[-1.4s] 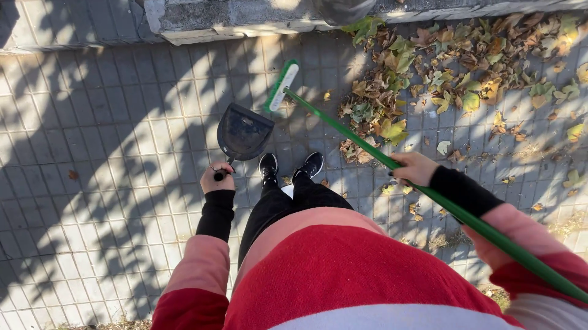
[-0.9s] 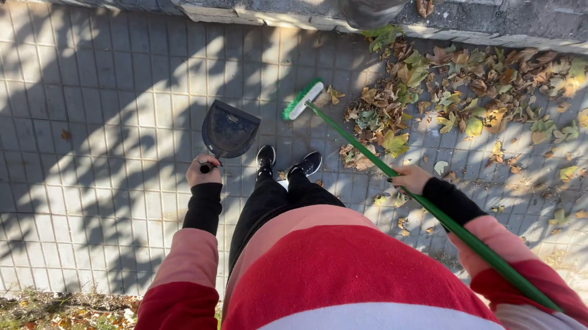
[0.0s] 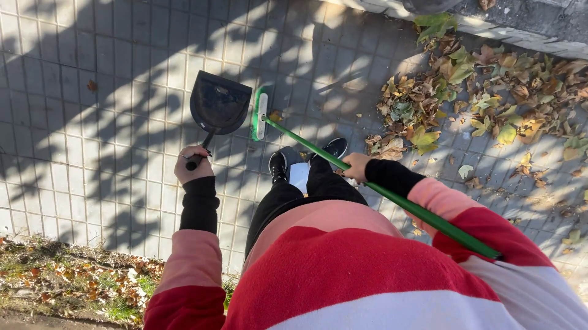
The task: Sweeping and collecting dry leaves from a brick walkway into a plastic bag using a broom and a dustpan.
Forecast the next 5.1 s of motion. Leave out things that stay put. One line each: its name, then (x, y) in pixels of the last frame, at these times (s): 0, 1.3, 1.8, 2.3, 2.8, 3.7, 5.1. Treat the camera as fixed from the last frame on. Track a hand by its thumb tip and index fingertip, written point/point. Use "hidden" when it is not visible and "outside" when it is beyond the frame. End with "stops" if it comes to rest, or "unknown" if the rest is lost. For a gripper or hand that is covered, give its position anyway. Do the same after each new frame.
green broom: (331, 159) (381, 85) (464, 127) (505, 147) (531, 129) (453, 118) (455, 139)
black long-handled dustpan: (219, 108) (280, 118) (347, 85) (431, 40) (461, 33) (455, 49) (442, 69)
bunch of dry leaves: (406, 112) (406, 112) (406, 112) (406, 112) (406, 112) (494, 77) (497, 77)
left hand: (201, 158)/(204, 156) (266, 155)/(272, 155) (318, 118)/(326, 119) (397, 57)/(402, 60) (426, 37)/(432, 39) (426, 52)/(429, 52) (418, 72)/(422, 72)
right hand: (345, 174)/(346, 174) (393, 103)/(391, 107) (472, 160)/(468, 164) (504, 202)/(494, 196) (499, 159)/(494, 160) (404, 171)/(406, 177) (406, 171)/(405, 178)

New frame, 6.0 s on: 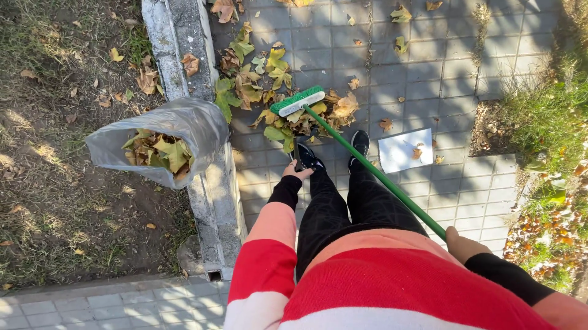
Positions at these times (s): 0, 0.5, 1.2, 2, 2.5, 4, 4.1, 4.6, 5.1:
green broom: (367, 165) (378, 169) (440, 149) outside outside outside outside (565, 107) (565, 107)
black long-handled dustpan: (296, 138) (297, 137) (310, 125) (494, 181) outside outside outside outside outside
bunch of dry leaves: (303, 115) (302, 116) (303, 88) (422, 89) (506, 91) outside outside outside (526, 127)
left hand: (311, 168)/(295, 156) (304, 174)/(302, 175) (299, 199)/(296, 194) (432, 235)/(429, 235) (521, 212)/(520, 214) outside outside outside outside
right hand: (461, 249)/(463, 242) (474, 259)/(476, 253) (536, 257)/(543, 250) outside outside outside outside outside outside

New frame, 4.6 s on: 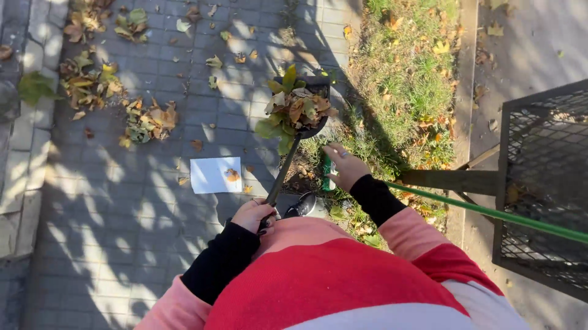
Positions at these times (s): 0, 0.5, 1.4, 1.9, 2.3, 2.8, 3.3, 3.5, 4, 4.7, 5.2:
black long-handled dustpan: (303, 131) (155, 167) outside outside outside outside outside outside outside outside outside
translucent plastic bag: (6, 101) (6, 101) (6, 101) (6, 101) outside (22, 104) (28, 110) (24, 111) (21, 109) (33, 111) (38, 107)
bunch of dry leaves: (296, 110) (135, 152) outside outside outside outside outside outside outside outside outside
left hand: (271, 207)/(270, 206) (156, 243)/(166, 253) outside outside outside outside outside outside outside outside outside
right hand: (329, 178)/(327, 148) (171, 213)/(178, 209) outside outside outside outside outside outside outside outside outside

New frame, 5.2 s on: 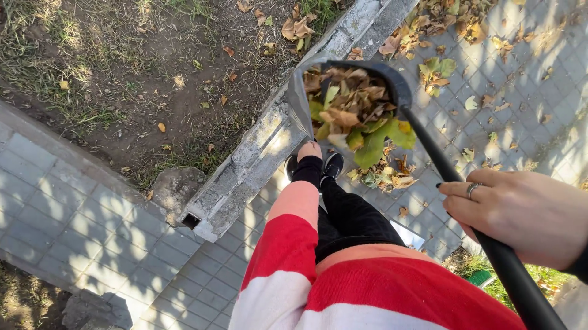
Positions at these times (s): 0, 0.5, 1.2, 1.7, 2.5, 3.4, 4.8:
black long-handled dustpan: (395, 99) (397, 91) (416, 84) (421, 89) (380, 89) (387, 72) (413, 149)
translucent plastic bag: (311, 99) (313, 93) (318, 93) (323, 98) (317, 95) (320, 98) (328, 94)
bunch of dry leaves: (351, 108) (355, 102) (354, 99) (341, 98) (330, 112) (327, 107) (330, 94)
right hand: (474, 225)/(454, 203) (462, 224)/(456, 208) (481, 242)/(467, 219) (550, 267)/(538, 260) (431, 209)/(421, 194) (491, 246)/(480, 217) (553, 257)/(547, 252)

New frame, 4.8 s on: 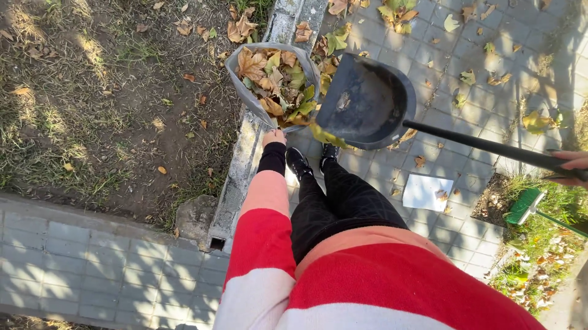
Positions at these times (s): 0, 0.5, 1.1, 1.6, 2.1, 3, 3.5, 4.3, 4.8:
black long-handled dustpan: (377, 105) (321, 84) (319, 36) (306, 44) (292, 52) (283, 32) (339, 15) (398, 6) (420, 12)
translucent plastic bag: (274, 85) (260, 83) (268, 87) (265, 84) (265, 96) (265, 94) (266, 89) (267, 85) (262, 88)
bunch of dry leaves: (276, 84) (260, 78) (268, 89) (265, 84) (271, 101) (263, 97) (264, 88) (265, 82) (264, 82)
left hand: (278, 128)/(284, 133) (278, 128)/(281, 135) (271, 126)/(278, 127) (272, 125)/(279, 128) (275, 139)/(277, 144) (293, 130)/(290, 131) (307, 131)/(306, 123) (314, 106)/(320, 94) (316, 81)/(311, 64)
right hand: (558, 166)/(549, 163) (487, 157)/(477, 149) (502, 167)/(495, 156) unknown

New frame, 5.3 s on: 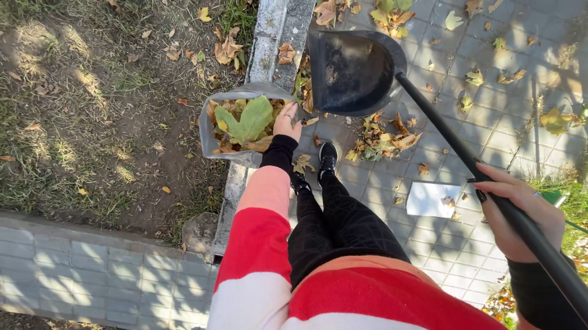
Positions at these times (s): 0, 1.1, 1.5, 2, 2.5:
black long-handled dustpan: (363, 73) (365, 81) (377, 119) (437, 238) (518, 310)
bunch of dry leaves: (244, 124) (263, 122) (248, 121) stops
left hand: (299, 120)/(296, 101) (234, 84)/(237, 71) (267, 163)/(272, 144) (306, 221)/(312, 208) outside
right hand: (485, 199)/(481, 189) (460, 186)/(458, 174) (460, 207)/(457, 198) (446, 263)/(452, 259) outside

